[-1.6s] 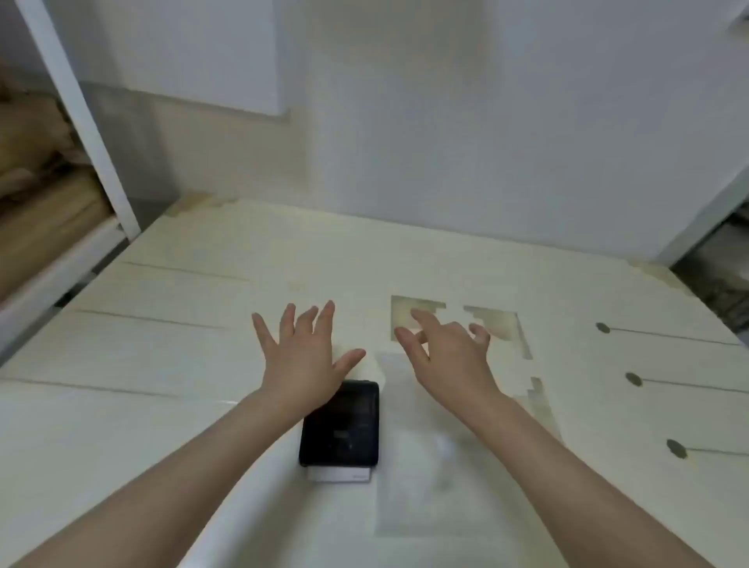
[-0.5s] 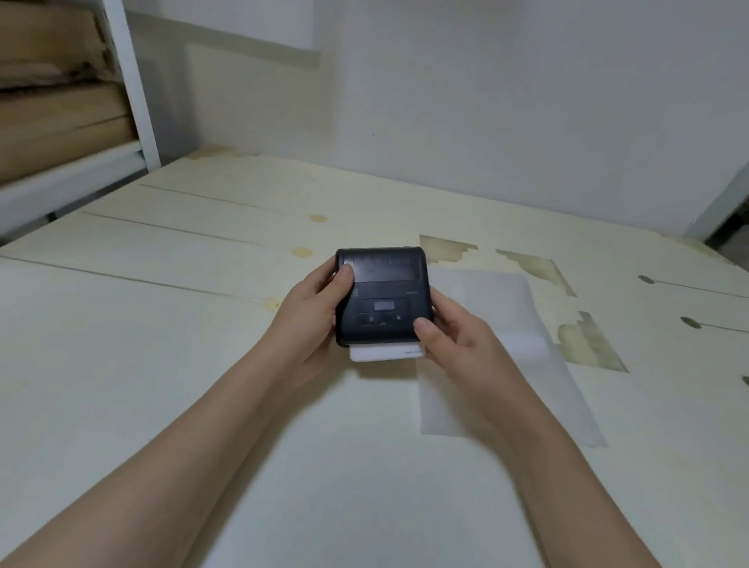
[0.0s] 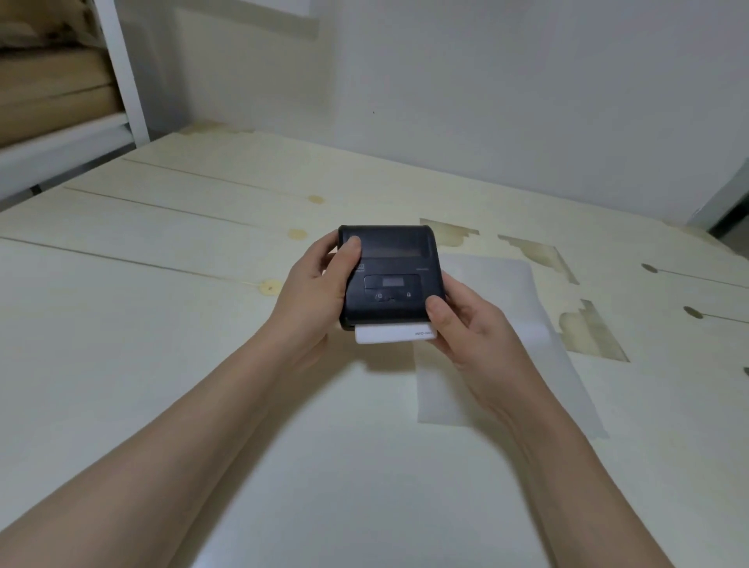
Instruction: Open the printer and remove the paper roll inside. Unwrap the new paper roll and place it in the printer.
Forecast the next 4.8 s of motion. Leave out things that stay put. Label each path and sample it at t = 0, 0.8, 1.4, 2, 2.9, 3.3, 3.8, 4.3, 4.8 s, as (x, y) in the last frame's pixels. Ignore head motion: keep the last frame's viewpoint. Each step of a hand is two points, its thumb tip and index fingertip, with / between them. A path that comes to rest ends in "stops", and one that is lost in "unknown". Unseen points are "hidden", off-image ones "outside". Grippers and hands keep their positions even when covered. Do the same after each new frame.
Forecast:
black portable printer: (390, 275) (379, 284) (363, 307) (359, 305) (358, 292) (350, 289) stops
old white paper piece: (394, 333) (387, 341) (382, 369) (382, 369) (459, 334) (706, 413) outside stops
left hand: (355, 238)/(362, 237) (344, 244)/(352, 249) (356, 282)/(357, 263) (367, 274)/(328, 240) (329, 219)/(282, 217) (529, 347)/(527, 309) (535, 380)/(522, 377) (593, 391)/(584, 368) (597, 398)/(584, 386)
right hand: (431, 300)/(412, 263) (421, 306)/(407, 274) (400, 319)/(400, 300) (364, 360)/(447, 272) (421, 323)/(452, 284) (602, 379)/(628, 387) (605, 405)/(585, 386) (606, 381)/(586, 376) (593, 397)/(584, 400)

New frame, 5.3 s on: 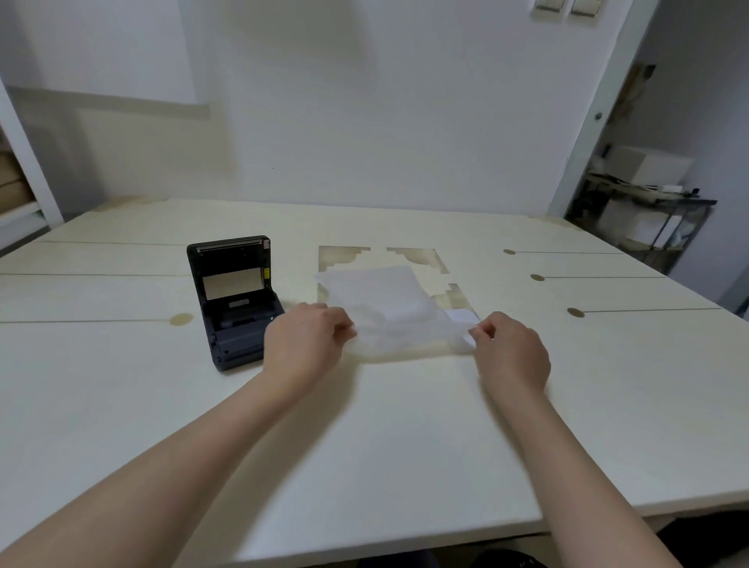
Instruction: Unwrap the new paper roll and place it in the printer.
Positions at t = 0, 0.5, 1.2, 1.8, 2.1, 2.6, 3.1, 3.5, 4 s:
translucent wrapping bag: (392, 314) (393, 333) (385, 311) (384, 307) (382, 304) (361, 296) (367, 325) stops
new white paper roll: hidden hidden (408, 332) (404, 347) (414, 344) (430, 327) (401, 298) (364, 298) (361, 303)
left hand: (353, 317)/(349, 319) (400, 302)/(395, 285) (387, 326)/(389, 309) (411, 322)/(396, 319) (402, 310)/(395, 328) (389, 314)/(388, 299) (361, 275)/(384, 287) (347, 300)/(345, 272) (346, 301)/(348, 281)
right hand: (482, 327)/(479, 338) (434, 317)/(433, 292) (408, 273)/(406, 294) (431, 303)/(436, 288) (393, 359)/(420, 351) (455, 308)/(447, 313) (421, 316)/(421, 285) (382, 309)/(393, 277) (368, 322)/(371, 287)

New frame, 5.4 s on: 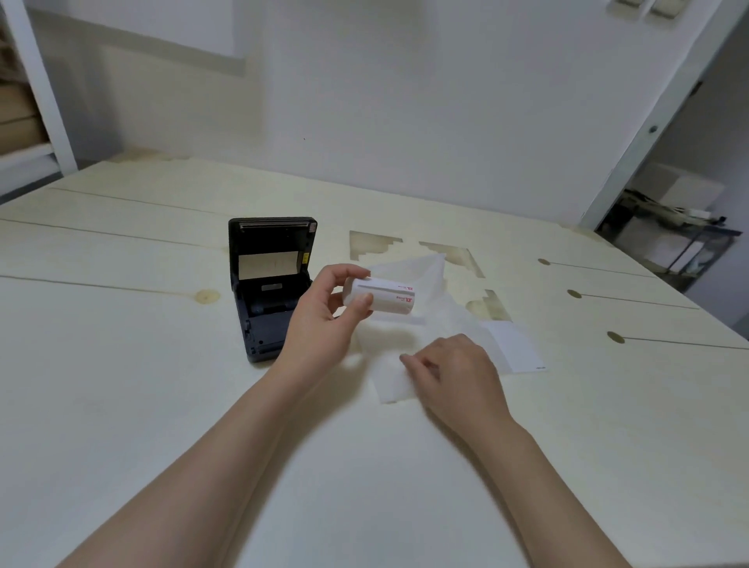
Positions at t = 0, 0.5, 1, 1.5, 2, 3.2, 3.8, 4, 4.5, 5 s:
black portable printer: (270, 289) (270, 289) (270, 289) (279, 287) (286, 279) stops
new white paper roll: (380, 295) (337, 294) (277, 288) (283, 300) (288, 294) (293, 298) (291, 307) (291, 308) (290, 314) (288, 317)
left hand: (370, 293)/(370, 276) (331, 296)/(336, 277) (264, 295)/(262, 271) (300, 344)/(278, 287) (299, 341)/(284, 275) (294, 352)/(278, 305) (277, 338)/(278, 333) (274, 337)/(272, 340) (276, 322)/(281, 322) (275, 325)/(271, 295)
right hand: (407, 357)/(420, 380) (355, 303)/(350, 282) (297, 294)/(288, 276) (295, 295)/(288, 286) (305, 285)/(298, 295) (308, 306)/(308, 316) (308, 331)/(308, 338) (309, 336)/(306, 342) (299, 335)/(306, 344) (314, 311)/(321, 339)

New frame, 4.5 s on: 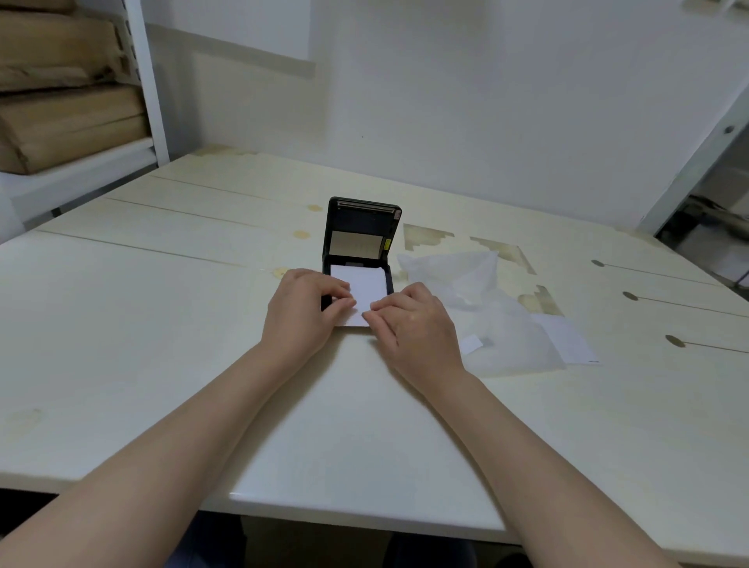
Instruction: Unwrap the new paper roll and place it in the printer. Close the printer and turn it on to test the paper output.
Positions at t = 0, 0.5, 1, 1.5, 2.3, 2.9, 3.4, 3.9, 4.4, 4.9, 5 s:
black portable printer: (358, 261) (358, 261) (359, 269) (360, 282) (358, 283) (367, 287) (374, 268) (360, 286) (365, 289) (356, 280) (359, 281)
new white paper roll: (360, 290) (358, 293) (359, 292) (362, 317) (360, 317) (363, 324) (330, 270) hidden hidden hidden hidden
left hand: (348, 296)/(351, 297) (347, 299)/(344, 273) (352, 301)/(300, 223) (360, 315)/(338, 232) (334, 277)/(333, 268) (328, 284)/(329, 274) (369, 275)/(340, 269) (323, 249)/(332, 257) (314, 245)/(332, 242) (303, 239)/(320, 238) (306, 242)/(320, 244)
right hand: (371, 307)/(373, 318) (384, 288)/(387, 314) (384, 227)/(374, 214) (379, 298)/(369, 279) (384, 285)/(370, 279) (377, 262)/(405, 264) (396, 282)/(380, 280) (392, 290)/(379, 273) (392, 301)/(375, 281) (386, 295)/(386, 265) (390, 290)/(388, 268)

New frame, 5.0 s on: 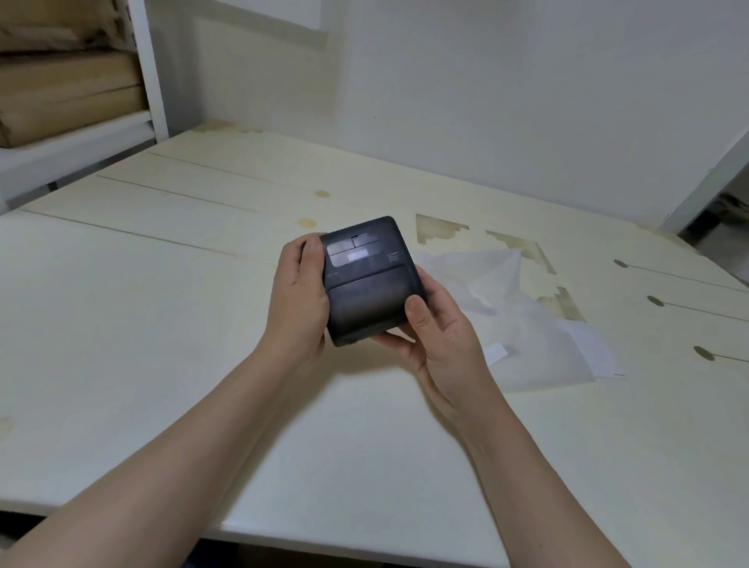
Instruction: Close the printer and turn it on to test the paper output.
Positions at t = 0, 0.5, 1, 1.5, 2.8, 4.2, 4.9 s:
black portable printer: (370, 280) (362, 274) (370, 278) (373, 269) stops
left hand: (313, 236)/(329, 238) (280, 228)/(297, 247) (342, 262)/(341, 270) (359, 284)/(350, 246) (359, 284)/(342, 235) (357, 283)/(341, 233) (348, 270)/(348, 233)
right hand: (405, 294)/(403, 267) (400, 256)/(406, 255) (411, 221)/(394, 247) (409, 267)/(397, 259) (413, 270)/(405, 262) (413, 268)/(406, 261) (393, 281)/(402, 254)

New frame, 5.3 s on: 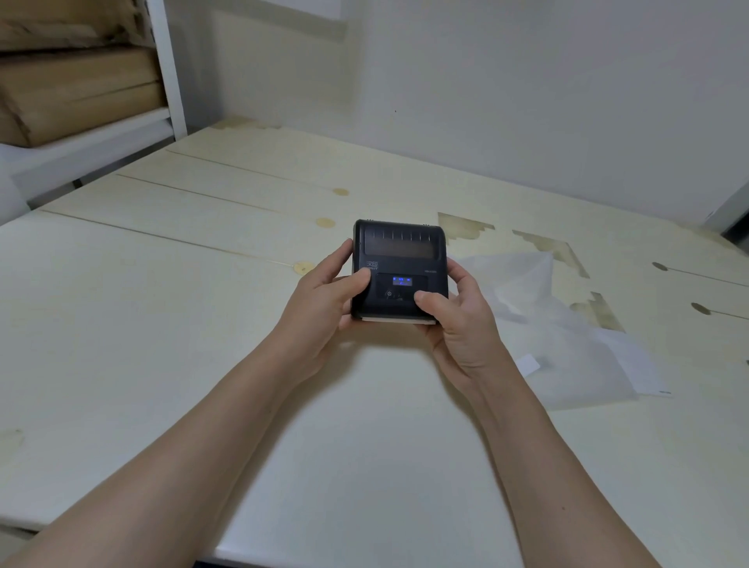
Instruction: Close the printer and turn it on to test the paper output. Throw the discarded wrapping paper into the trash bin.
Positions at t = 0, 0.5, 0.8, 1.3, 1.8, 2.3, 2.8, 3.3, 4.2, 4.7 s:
black portable printer: (399, 271) (400, 270) (400, 270) (399, 269) (398, 264) (393, 248) (390, 246) (379, 272) (368, 272) (368, 272)
old white paper piece: (635, 363) (635, 363) (635, 363) (635, 363) (635, 363) (635, 363) (635, 363) (635, 363) (647, 349) (662, 342)
new white paper roll: (398, 320) (397, 319) (398, 319) (397, 323) (397, 330) (395, 324) (396, 339) (398, 351) (357, 343) (357, 343)
left hand: (367, 274)/(366, 233) (367, 272)/(364, 232) (367, 273)/(364, 233) (368, 272)/(366, 232) (366, 260)/(361, 235) (353, 246)/(358, 226) (351, 245)/(347, 223) (358, 259)/(353, 240) (486, 295)/(487, 253) (493, 332)/(480, 284)
right hand: (416, 296)/(428, 258) (416, 297)/(429, 257) (416, 297)/(429, 256) (415, 298)/(428, 259) (463, 255)/(417, 250) (480, 244)/(425, 229) (482, 246)/(420, 230) (455, 260)/(424, 264) (625, 349)/(657, 344) (679, 342)/(660, 355)

